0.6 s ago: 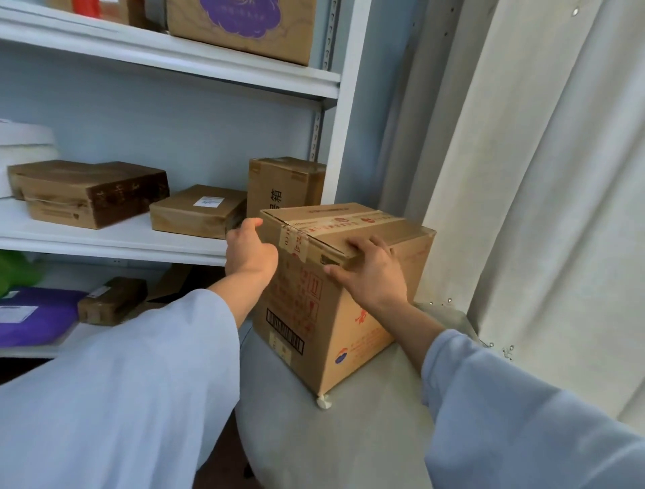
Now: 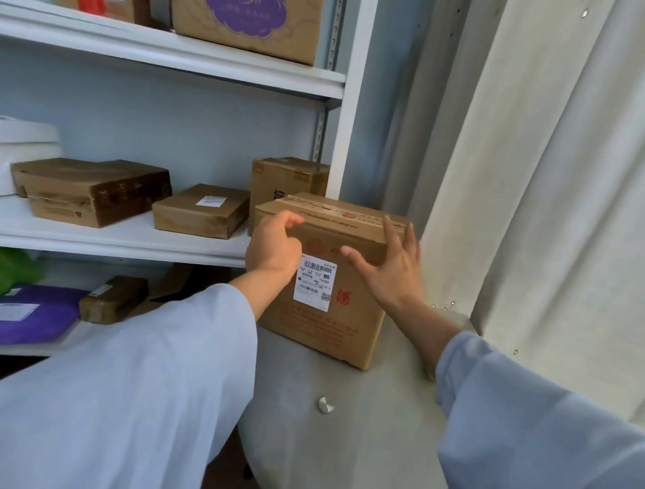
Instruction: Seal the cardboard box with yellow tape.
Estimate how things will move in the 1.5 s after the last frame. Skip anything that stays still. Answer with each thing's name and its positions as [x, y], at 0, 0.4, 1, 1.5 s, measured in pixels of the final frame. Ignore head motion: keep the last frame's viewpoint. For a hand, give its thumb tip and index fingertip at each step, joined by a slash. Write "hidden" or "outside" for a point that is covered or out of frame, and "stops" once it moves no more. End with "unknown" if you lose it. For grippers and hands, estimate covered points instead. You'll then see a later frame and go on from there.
large cardboard box with red print and white shipping label: [328, 277] [327, 270] [354, 274] [355, 278]
left hand: [281, 237]/[302, 217] [329, 241]/[347, 206] [388, 248]/[394, 221] [424, 290]/[433, 292]
right hand: [346, 245]/[387, 215] [393, 250]/[387, 229] [426, 250]/[426, 238] [451, 300]/[457, 280]

